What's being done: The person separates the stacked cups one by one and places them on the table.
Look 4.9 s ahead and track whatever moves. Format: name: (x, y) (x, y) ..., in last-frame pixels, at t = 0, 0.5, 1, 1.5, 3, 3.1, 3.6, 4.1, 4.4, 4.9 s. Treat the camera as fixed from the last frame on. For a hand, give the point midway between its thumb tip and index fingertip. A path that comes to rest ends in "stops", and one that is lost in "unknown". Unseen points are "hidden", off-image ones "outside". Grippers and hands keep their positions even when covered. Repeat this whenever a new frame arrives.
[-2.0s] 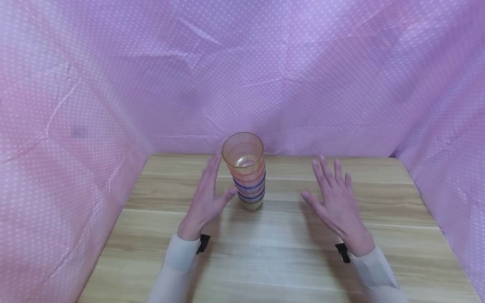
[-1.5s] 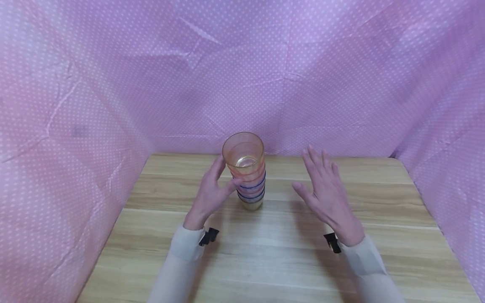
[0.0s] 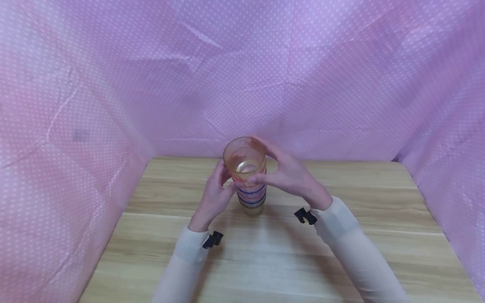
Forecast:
yellow translucent plastic cup: (245, 159) (244, 159) (243, 157) (261, 141) (298, 184) (297, 186) (294, 191) (294, 192) (294, 192) (295, 196)
right hand: (248, 157) (246, 160) (246, 159) (266, 139) (296, 183) (295, 186) (293, 190) (294, 190) (296, 188) (306, 176)

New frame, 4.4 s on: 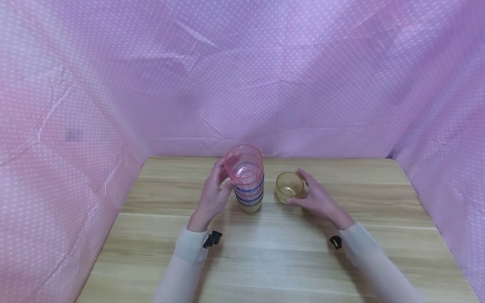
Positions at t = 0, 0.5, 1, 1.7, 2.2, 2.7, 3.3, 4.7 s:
right hand: (292, 186) (302, 174) (293, 169) (258, 163) (249, 162) (243, 167) (244, 167) (246, 161)

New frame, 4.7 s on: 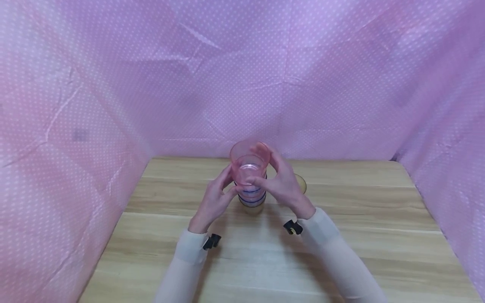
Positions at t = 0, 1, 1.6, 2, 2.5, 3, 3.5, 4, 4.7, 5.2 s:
pink translucent plastic cup: (249, 163) (270, 151) (302, 150) (318, 157) (328, 168) (333, 174) (331, 179) (328, 186) (324, 190) (324, 192)
right hand: (249, 162) (271, 150) (303, 152) (318, 158) (329, 168) (334, 175) (333, 179) (327, 185) (324, 191) (324, 192)

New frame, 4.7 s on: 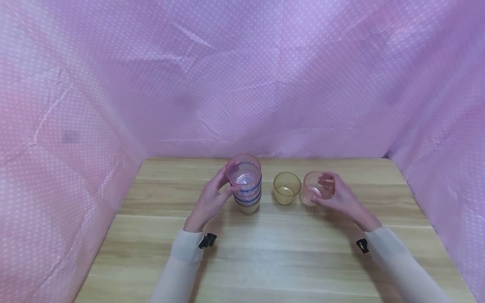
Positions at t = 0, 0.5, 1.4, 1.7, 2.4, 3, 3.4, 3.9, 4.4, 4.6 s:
right hand: (318, 189) (318, 190) (330, 176) (322, 175) (283, 175) (249, 170) (246, 174) stops

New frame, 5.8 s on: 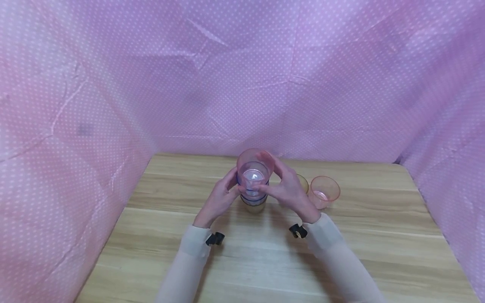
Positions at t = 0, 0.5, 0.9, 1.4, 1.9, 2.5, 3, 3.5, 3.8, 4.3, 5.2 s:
pink translucent plastic cup: (255, 169) (259, 165) (265, 162) (292, 159) (329, 165) (365, 174) (367, 182) (362, 191) (359, 194) (357, 195) (353, 195)
left hand: (242, 175) (242, 175) (243, 175) (245, 176) (249, 182) stops
right hand: (255, 170) (258, 166) (263, 163) (289, 161) (324, 167) (361, 174) (369, 182) (362, 190) (359, 195) (360, 196) (368, 181)

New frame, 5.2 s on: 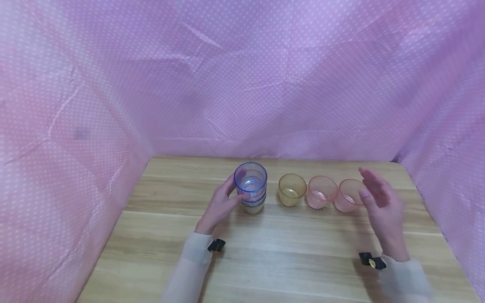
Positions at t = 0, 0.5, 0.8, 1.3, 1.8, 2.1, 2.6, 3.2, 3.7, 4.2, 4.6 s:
right hand: (365, 181) (343, 177) (324, 175) (288, 174) (264, 174) (256, 177) (252, 180) (250, 180) (249, 181) (250, 181) (252, 177)

